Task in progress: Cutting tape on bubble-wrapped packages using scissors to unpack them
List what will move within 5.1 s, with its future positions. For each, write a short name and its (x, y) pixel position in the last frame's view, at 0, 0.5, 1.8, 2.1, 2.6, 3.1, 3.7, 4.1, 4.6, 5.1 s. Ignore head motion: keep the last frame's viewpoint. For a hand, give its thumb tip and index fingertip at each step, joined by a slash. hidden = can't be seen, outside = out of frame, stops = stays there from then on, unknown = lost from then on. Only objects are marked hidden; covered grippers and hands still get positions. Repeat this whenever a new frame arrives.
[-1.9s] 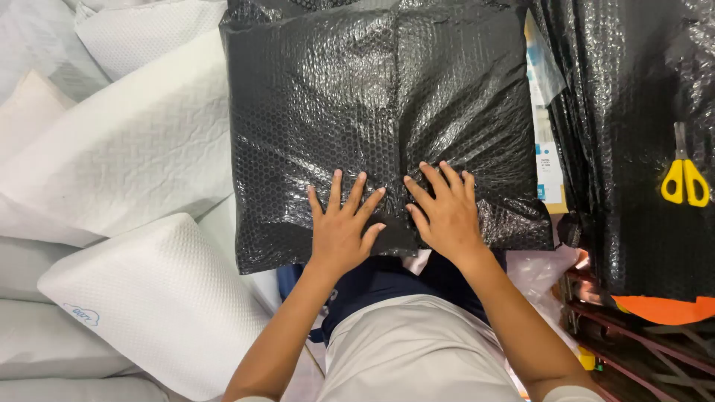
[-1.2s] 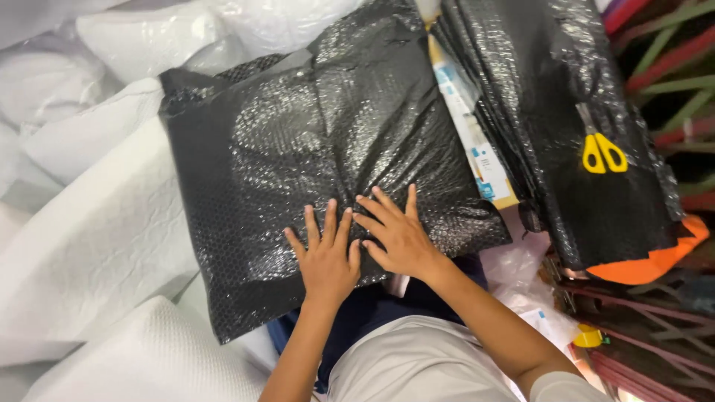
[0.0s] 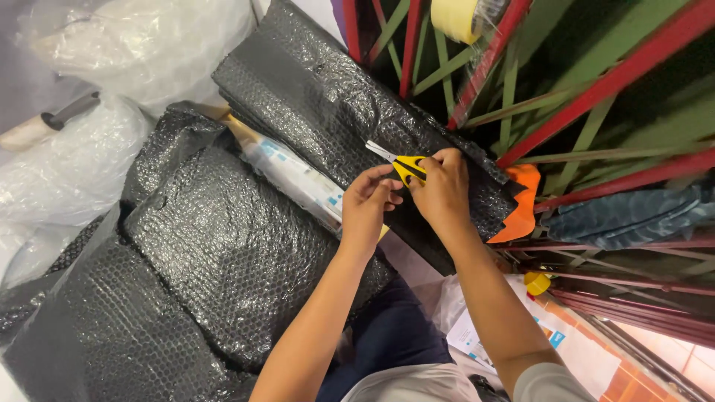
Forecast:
yellow-handled scissors: (403, 165) (490, 173) (427, 220) (427, 221) (414, 231) (406, 223) (405, 219) (407, 216) (402, 214) (424, 153)
small piece of clear tape: hidden hidden hidden hidden hidden hidden hidden hidden (361, 241) (296, 287)
left hand: (387, 183)/(391, 168) (444, 118)/(446, 124) (374, 178)/(378, 176) (367, 182)/(370, 181) (354, 205)/(358, 203) (360, 204)/(364, 200) (364, 206)/(368, 202) (362, 207)/(367, 204) (349, 235)/(354, 233) (289, 286)/(292, 284)
right hand: (412, 182)/(422, 167) (471, 185)/(487, 184) (432, 247)/(436, 232) (433, 249)/(437, 233) (427, 254)/(427, 241) (421, 245)/(424, 231) (418, 238)/(426, 225) (422, 232)/(430, 224) (418, 239)/(427, 218) (437, 163)/(438, 156)

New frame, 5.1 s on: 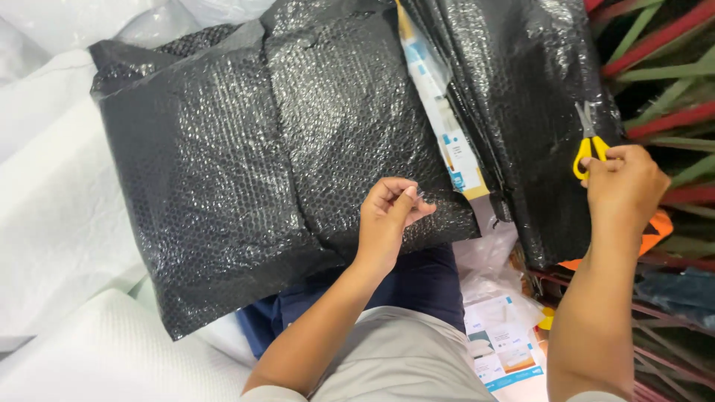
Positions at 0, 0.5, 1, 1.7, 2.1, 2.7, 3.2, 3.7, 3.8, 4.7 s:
yellow-handled scissors: (591, 145) (559, 175) stops
small piece of clear tape: (418, 195) (376, 233) (351, 250) (326, 261) (348, 209) (327, 202) (317, 187) (305, 194) stops
black bubble-wrapped package: (285, 151) (285, 151) (285, 151) (285, 151) (285, 151) (285, 151) (287, 167) (280, 165) (278, 163) (274, 173)
left hand: (412, 190)/(415, 190) (372, 230)/(375, 225) (349, 246)/(353, 243) (261, 262)/(290, 251) (279, 246)/(263, 218) (282, 253)/(282, 226) (287, 232)/(257, 189) (278, 223)/(275, 193) (273, 223)/(272, 192) (299, 231)/(284, 193)
right hand: (596, 162)/(602, 156) (382, 236)/(375, 238) (348, 254)/(352, 264) (338, 262)/(345, 268) (340, 215)/(359, 209) (315, 229)/(333, 206) (316, 211)/(326, 194) (306, 222)/(312, 196) (306, 222)/(313, 197) (313, 220)/(319, 196)

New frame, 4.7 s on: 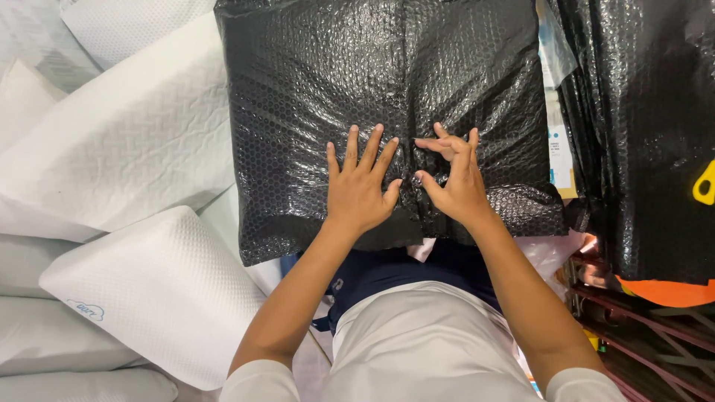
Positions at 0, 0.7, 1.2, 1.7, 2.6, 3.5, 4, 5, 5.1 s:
small piece of clear tape: (416, 145) (421, 150) (407, 181) (403, 187) (423, 144) (419, 148) (421, 150) (409, 151) (408, 150)
left hand: (400, 180)/(397, 139) (402, 184)/(403, 138) (409, 203)/(399, 164) (404, 192)/(398, 186) (394, 175)/(389, 155) (405, 180)/(402, 144) stops
right hand: (416, 173)/(435, 148) (420, 167)/(435, 151) (406, 182)/(414, 183) (407, 186)/(413, 164) (414, 172)/(435, 154) (413, 176)/(431, 154) (423, 166)/(431, 154) (410, 154)/(418, 153) (409, 156)/(416, 154)

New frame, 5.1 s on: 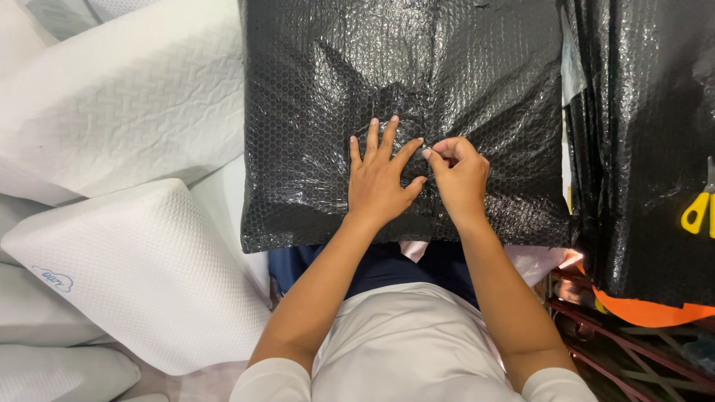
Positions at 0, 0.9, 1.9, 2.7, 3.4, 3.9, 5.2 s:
yellow-handled scissors: (705, 203) (705, 203) (705, 203) (705, 203) (703, 202) outside (704, 263)
left hand: (422, 180)/(420, 141) (418, 182)/(420, 140) (422, 181)/(425, 138) (434, 189)/(433, 146) (639, 186)/(647, 166) outside (673, 239)/(668, 229)
right hand: (425, 154)/(434, 153) (421, 156)/(441, 142) (418, 190)/(440, 143) (495, 197)/(510, 173) (690, 220)/outside outside (686, 247)/outside

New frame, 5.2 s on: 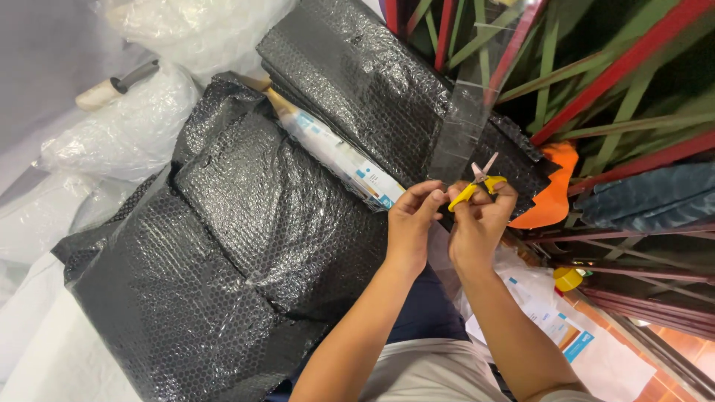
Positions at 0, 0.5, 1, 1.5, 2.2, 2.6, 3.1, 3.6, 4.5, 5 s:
yellow-handled scissors: (477, 186) (479, 200) (456, 194) (454, 186) (453, 181) (452, 180) (481, 136) (471, 131) (452, 143) (452, 143)
small piece of clear tape: hidden hidden hidden hidden hidden (408, 184) (333, 215) (250, 286) (204, 337) (171, 354)
left hand: (440, 193)/(437, 183) (406, 174)/(406, 175) (403, 172)/(404, 173) (403, 174)/(405, 174) (403, 173)/(404, 174) (406, 181)/(408, 183) (334, 216)/(330, 217) (248, 288)/(245, 290) (198, 338)/(198, 343) (140, 360)/(151, 357)
right hand: (454, 189)/(495, 184) (465, 226)/(478, 199) (464, 217)/(463, 205) (463, 206)/(463, 194) (457, 197)/(462, 192) (456, 195)/(463, 199) (480, 154)/(500, 143) (470, 148)/(482, 149) (205, 337)/(211, 341) (193, 322)/(197, 341)

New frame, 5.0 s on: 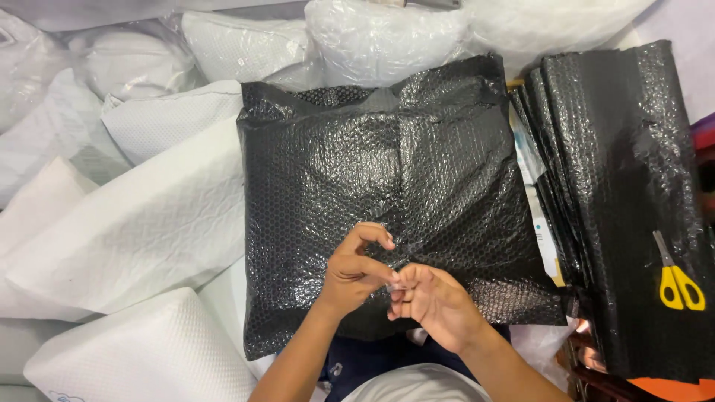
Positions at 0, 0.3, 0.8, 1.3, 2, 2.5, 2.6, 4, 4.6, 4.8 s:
small piece of clear tape: (397, 285) (401, 283) (436, 154) (408, 108) (415, 107) (391, 131) (393, 128) (396, 135) (401, 126) (401, 124)
left hand: (389, 277)/(395, 280) (397, 270)/(406, 275) (371, 163)/(366, 128) (392, 135)/(387, 109) (380, 118)/(369, 90) (387, 126)/(384, 125) (386, 124)/(385, 123) (396, 148)/(391, 113) (390, 141)/(391, 114) (388, 133)/(392, 113)
right hand: (424, 271)/(399, 283) (408, 276)/(412, 282) (438, 156)/(438, 160) (410, 133)/(422, 112) (417, 119)/(423, 113) (397, 129)/(400, 130) (400, 124)/(404, 126) (395, 137)/(404, 138) (395, 137)/(412, 119) (402, 124)/(426, 114)

